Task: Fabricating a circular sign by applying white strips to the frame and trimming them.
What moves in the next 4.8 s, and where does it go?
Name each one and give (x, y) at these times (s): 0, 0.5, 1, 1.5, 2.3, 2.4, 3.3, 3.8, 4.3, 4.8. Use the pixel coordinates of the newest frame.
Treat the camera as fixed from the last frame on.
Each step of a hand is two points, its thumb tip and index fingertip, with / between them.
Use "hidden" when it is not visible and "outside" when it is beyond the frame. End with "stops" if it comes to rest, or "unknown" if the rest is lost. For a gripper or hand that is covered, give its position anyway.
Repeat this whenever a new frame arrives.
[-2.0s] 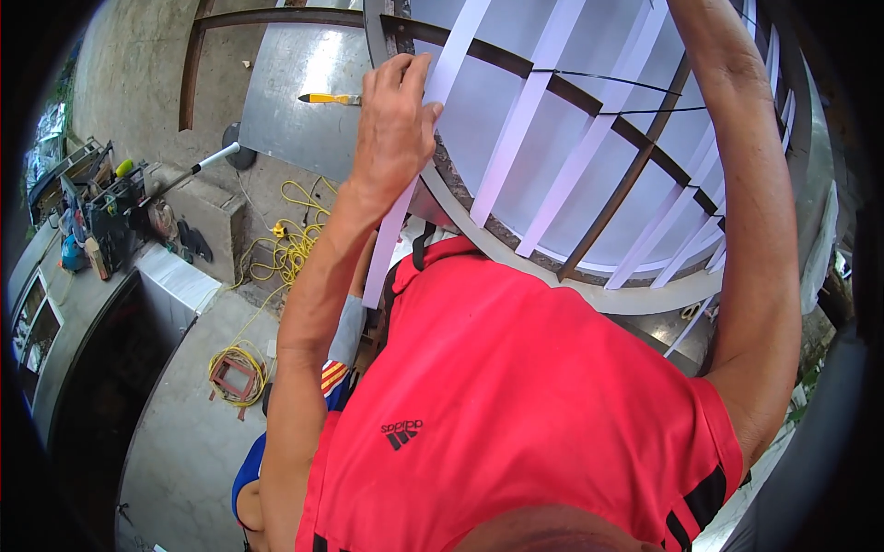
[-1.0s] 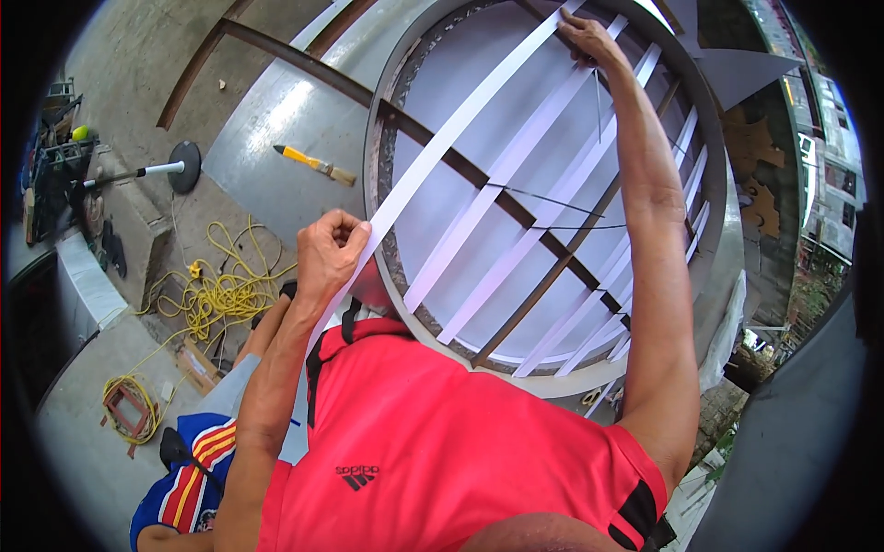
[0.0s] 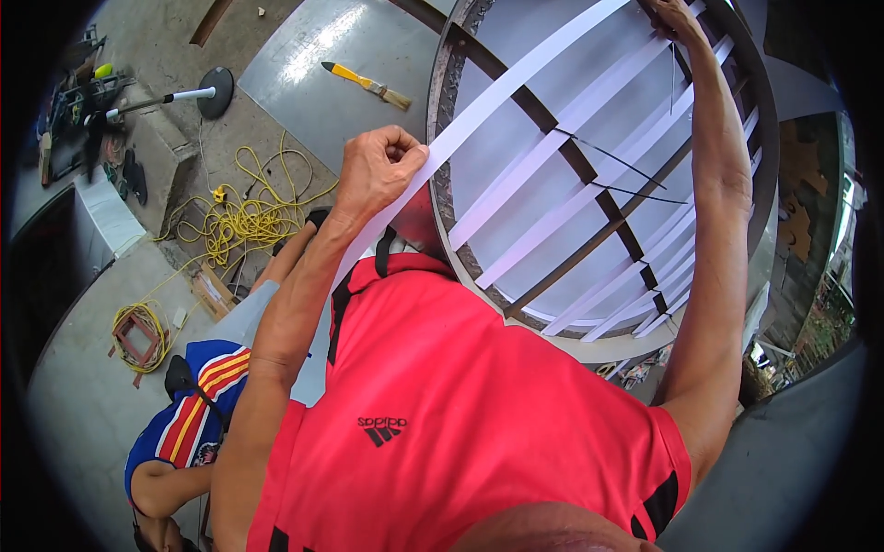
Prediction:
long white plastic strip: (508, 83) (500, 86) (483, 102) (476, 108) (482, 102) (484, 99) (681, 336) (655, 419) (668, 391) (676, 370)
cream-handled scissors: hidden hidden hidden hidden hidden hidden (615, 347) (615, 347) (615, 347) (640, 365)
left hand: (423, 149)/(416, 153) (421, 150)/(413, 152) (421, 163)/(415, 155) (419, 178)/(415, 155) (421, 172)/(412, 158) (424, 176)/(420, 166) (592, 355)/(599, 342) (618, 415)/(619, 404) (634, 394)/(634, 387) (650, 373)/(649, 368)
right hand: outside outside outside outside outside outside (623, 356)/(634, 325) (578, 378)/(587, 375) (605, 359)/(616, 353) (627, 362)/(633, 362)

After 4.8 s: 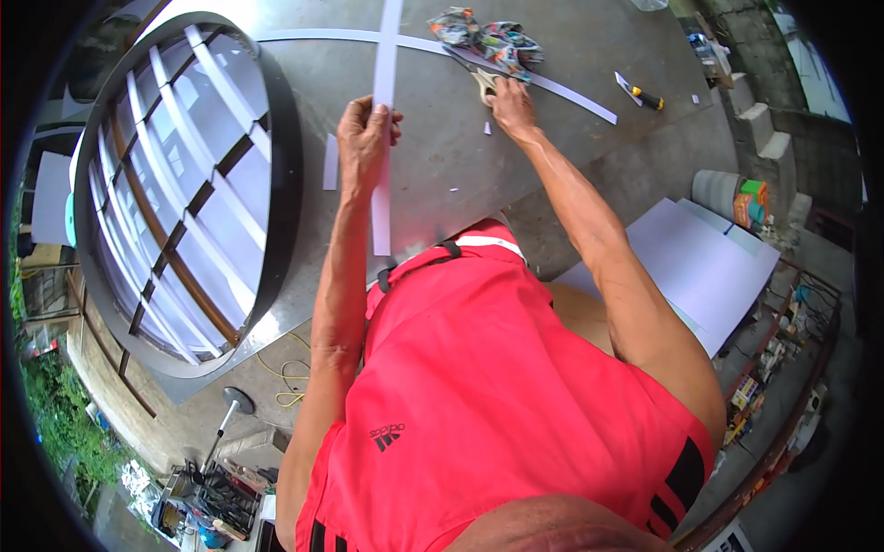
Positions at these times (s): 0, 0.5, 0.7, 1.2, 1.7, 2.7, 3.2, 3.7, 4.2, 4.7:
long white plastic strip: (388, 41) (379, 61) (372, 83) (393, 95) (396, 94) (398, 96) (401, 100) (401, 101) (393, 89) (394, 90)
yellow and black utility knife: (645, 97) (645, 97) (654, 99) (628, 71) (430, 108) (423, 112) stops
left hand: (382, 104)/(387, 101) (396, 107)/(391, 106) (399, 125)/(384, 123) (433, 145)/(415, 136) (437, 142)/(420, 132) (438, 140)/(419, 131) (434, 133)/(417, 124) (438, 124)/(420, 114) (438, 114)/(418, 106) (433, 130)/(416, 119)
right hand: (489, 97)/(496, 84) (543, 73)/(536, 66) (633, 88)/(634, 67) (628, 76)/(631, 62) (437, 116)/(444, 108) (434, 120)/(442, 111) (432, 121)/(439, 112) (436, 132)/(434, 117) (434, 129)/(429, 118) (435, 116)/(436, 110)

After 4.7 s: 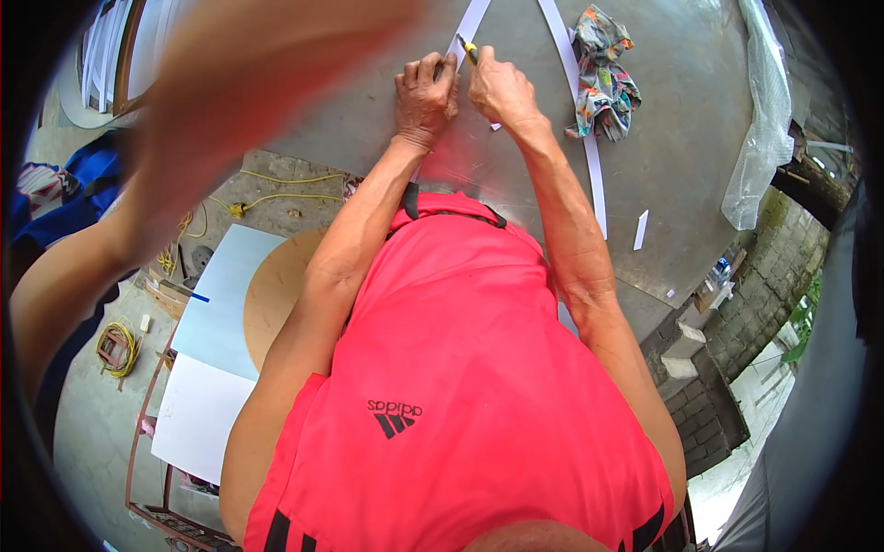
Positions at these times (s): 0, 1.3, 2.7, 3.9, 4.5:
long white plastic strip: (477, 11) hidden outside outside (581, 28)
yellow and black utility knife: (471, 51) (475, 62) (494, 63) (579, 78) (558, 115)
right hand: (478, 69)/(486, 66) (475, 81)/(491, 82) (475, 39)/(484, 40) (557, 75)/(566, 73) (538, 112)/(541, 105)

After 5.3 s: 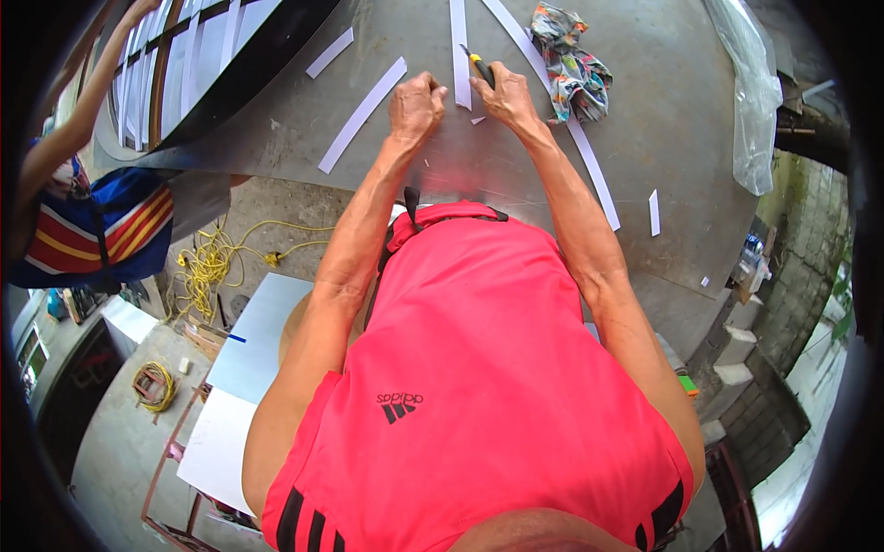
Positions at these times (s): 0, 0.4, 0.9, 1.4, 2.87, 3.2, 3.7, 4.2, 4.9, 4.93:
long white plastic strip: (457, 21) (462, 34) (464, 44) (463, 46) (464, 47) (469, 42) (469, 46) (470, 3) (499, 27) (502, 30)
yellow and black utility knife: (483, 70) (482, 113) (479, 111) (478, 112) (493, 125) (494, 111) (497, 112) (563, 146) (570, 146) (571, 143)
left hand: (443, 90)/(436, 84) (457, 73)/(466, 56) (461, 74)/(469, 55) (465, 79)/(465, 60) (465, 88)/(464, 58) (466, 89)/(471, 56) (463, 87)/(470, 58) (464, 81)/(449, 77) (510, 96)/(512, 101) (513, 99)/(515, 104)
right hand: (472, 79)/(489, 77) (483, 127)/(499, 127) (480, 124)/(496, 122) (477, 126)/(493, 126) (497, 138)/(510, 134) (503, 120)/(511, 113) (509, 121)/(515, 116) (560, 154)/(573, 146) stops

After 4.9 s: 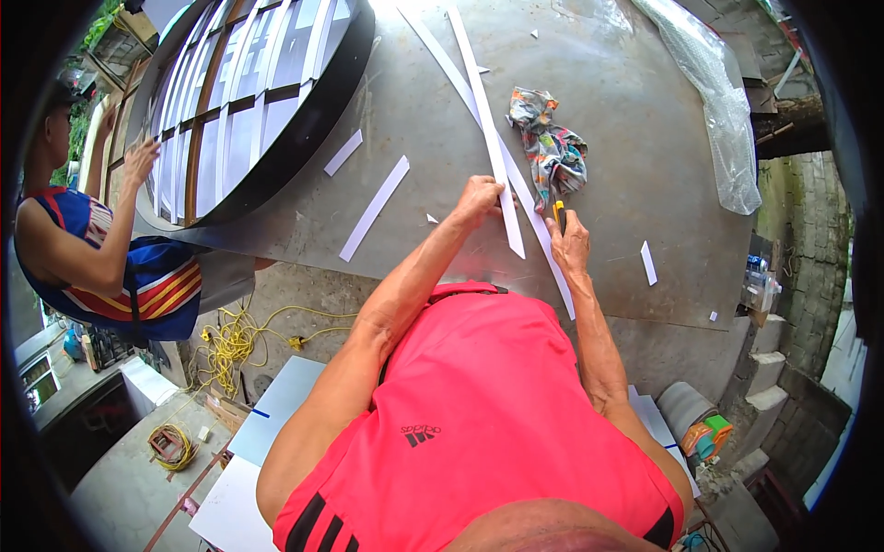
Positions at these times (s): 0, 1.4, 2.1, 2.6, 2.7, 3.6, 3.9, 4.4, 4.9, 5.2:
long white plastic strip: (486, 120) (492, 122) (495, 139) (474, 137) (477, 137) (478, 129) (477, 129) (495, 107) (329, 130) (443, 258)
second long white plastic strip: (507, 159) (487, 125) (491, 144) (472, 140) (476, 140) (479, 132) (478, 132) (493, 108) (318, 125) (443, 262)
yellow and black utility knife: (559, 215) (585, 220) stops
left hand: (503, 183)/(507, 188) (515, 188)/(517, 188) (460, 126)/(466, 134) (444, 113)/(475, 113) (446, 114)/(478, 114) (449, 115)/(487, 117) (446, 114)/(488, 119) (457, 29)/(483, 57) (672, 101)/(613, 113) (506, 268)/(476, 274)
right hand: (546, 223)/(560, 218) (532, 226)/(548, 208) (550, 263)/(558, 253) (557, 301)/(564, 288) (551, 298)/(560, 284) (547, 294)/(557, 281) (545, 295)/(556, 282) (562, 273)/(563, 263) (627, 190)/(612, 171) (591, 268)/(578, 255)

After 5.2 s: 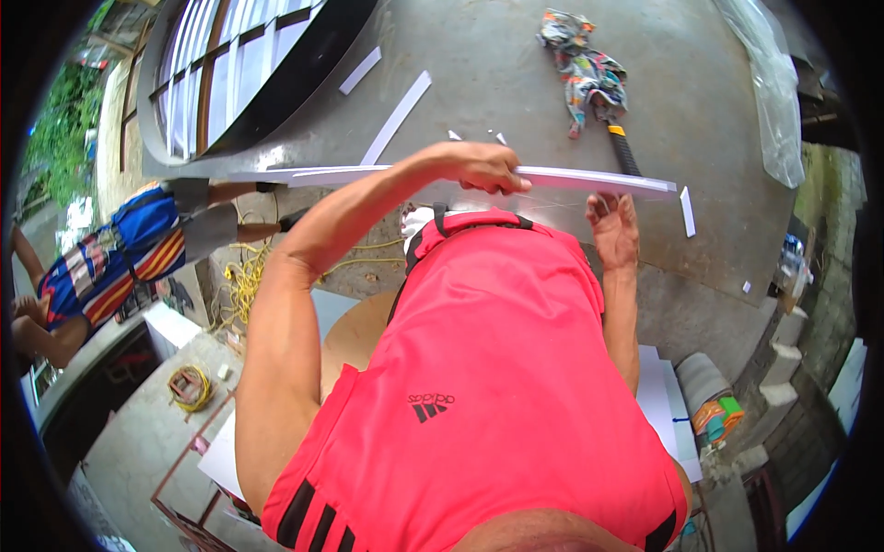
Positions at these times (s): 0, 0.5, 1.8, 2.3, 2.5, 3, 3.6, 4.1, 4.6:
long white plastic strip: (463, 174) (416, 197) (443, 168) (440, 168) (437, 169) (443, 166) (446, 168) stops
second long white plastic strip: (463, 178) (413, 200) (442, 171) (440, 171) (437, 171) (443, 169) (446, 169) stops
yellow and black utility knife: (623, 149) (623, 149) (623, 149) (623, 149) (623, 149) (623, 149) (623, 151) (619, 184) (617, 184)
left hand: (533, 189)/(500, 194) (512, 200)/(491, 204) (525, 173)/(532, 153) (525, 172)/(535, 155) (525, 173)/(535, 156) (579, 180)/(583, 160) stops
right hand: (628, 202)/(615, 187) (589, 199)/(584, 200) (599, 184)/(604, 167) (597, 174)/(596, 157) (595, 176)/(592, 158) (593, 176)/(591, 159) (620, 168)/(626, 157) (617, 195)/(625, 192) (616, 199)/(625, 196)

